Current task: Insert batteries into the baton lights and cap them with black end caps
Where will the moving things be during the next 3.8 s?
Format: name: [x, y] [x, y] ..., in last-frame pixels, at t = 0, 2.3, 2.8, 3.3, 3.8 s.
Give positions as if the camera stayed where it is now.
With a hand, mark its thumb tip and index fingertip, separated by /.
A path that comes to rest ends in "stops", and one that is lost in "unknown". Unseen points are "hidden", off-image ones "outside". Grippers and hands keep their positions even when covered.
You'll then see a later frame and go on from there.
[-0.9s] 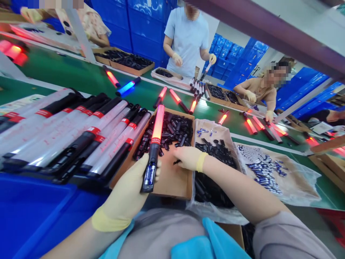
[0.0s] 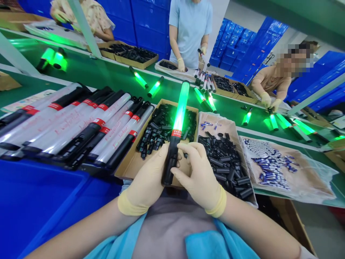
baton light with black handle: hidden hidden [235, 130] [199, 150] [203, 154]
right hand: [176, 167]/[176, 147] [232, 150]/[232, 137] [262, 159]/[256, 157] [265, 165]/[263, 165] [252, 170]/[250, 169]

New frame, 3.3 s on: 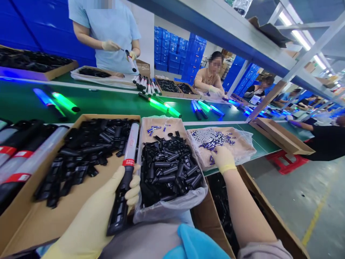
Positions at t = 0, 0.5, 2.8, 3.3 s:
baton light with black handle: [127, 169] [133, 171] [138, 174] [135, 176]
blue and silver battery: hidden [170, 173] [125, 210] [121, 221]
blue and silver battery: hidden hidden [183, 165] [151, 188]
left hand: [130, 167]/[139, 169] [134, 168]/[146, 169] [142, 168]/[147, 168] [140, 174]/[145, 168]
right hand: [210, 152]/[210, 153] [184, 167]/[182, 166] [184, 165]/[184, 165] [150, 193]/[150, 189]

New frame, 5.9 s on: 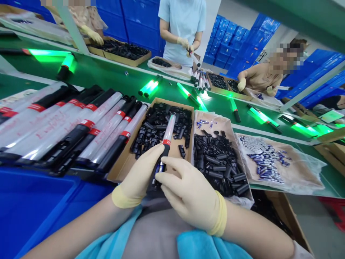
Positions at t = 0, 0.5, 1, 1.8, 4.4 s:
baton light with black handle: [164, 150] [152, 145] [153, 144] [163, 140] hidden
blue and silver battery: [161, 170] [147, 172] [150, 171] hidden hidden
black plastic battery cap: hidden hidden [168, 153] [156, 170] hidden
right hand: [164, 184]/[157, 178] [178, 152]/[170, 149] [176, 152]/[170, 151] [152, 173]/[148, 159] [241, 176]/[234, 172]

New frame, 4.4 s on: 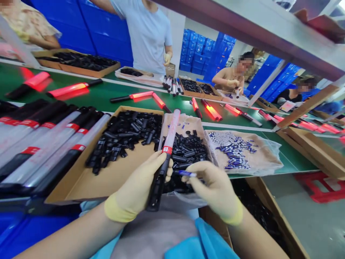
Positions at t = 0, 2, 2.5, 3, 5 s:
baton light with black handle: hidden [166, 160] [149, 157] [133, 153] [58, 165]
blue and silver battery: [186, 173] [156, 188] [138, 181] [122, 175] [36, 200]
blue and silver battery: hidden hidden hidden [181, 155] [46, 197]
right hand: [194, 171]/[189, 169] [163, 195]/[159, 199] [231, 159]/[232, 161] [187, 155]/[183, 155] [123, 184]/[126, 172]

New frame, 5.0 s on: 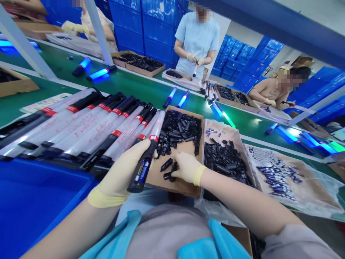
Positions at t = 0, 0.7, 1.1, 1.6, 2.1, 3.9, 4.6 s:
baton light with black handle: [150, 148] [174, 148] [175, 144] [172, 140] hidden hidden hidden
black plastic battery cap: [174, 168] [170, 174] [172, 177] [169, 166] hidden hidden hidden
left hand: [154, 141]/[156, 152] [175, 147]/[183, 147] [180, 150]/[186, 144] [180, 149]/[180, 146] [158, 144]/[163, 142] unknown
right hand: [172, 174]/[174, 164] [173, 173]/[172, 167] [174, 170]/[180, 152] [169, 192]/[163, 183] [198, 115]/[196, 112] [271, 173]/[268, 173] [223, 183]/[221, 180]

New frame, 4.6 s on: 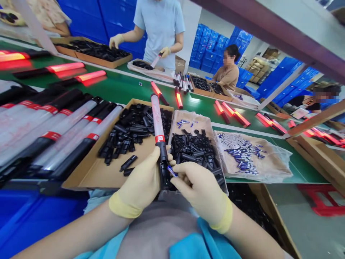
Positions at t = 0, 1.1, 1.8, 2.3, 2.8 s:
baton light with black handle: [160, 144] [164, 148] [166, 148] [168, 148] hidden
blue and silver battery: [171, 171] [156, 178] hidden hidden hidden
left hand: [161, 148]/[171, 148] [163, 151]/[170, 154] [171, 150]/[173, 160] unknown
right hand: [175, 176]/[174, 174] [239, 161]/[242, 164] [171, 184]/[170, 181] [158, 188]/[166, 172] [205, 159]/[200, 150]

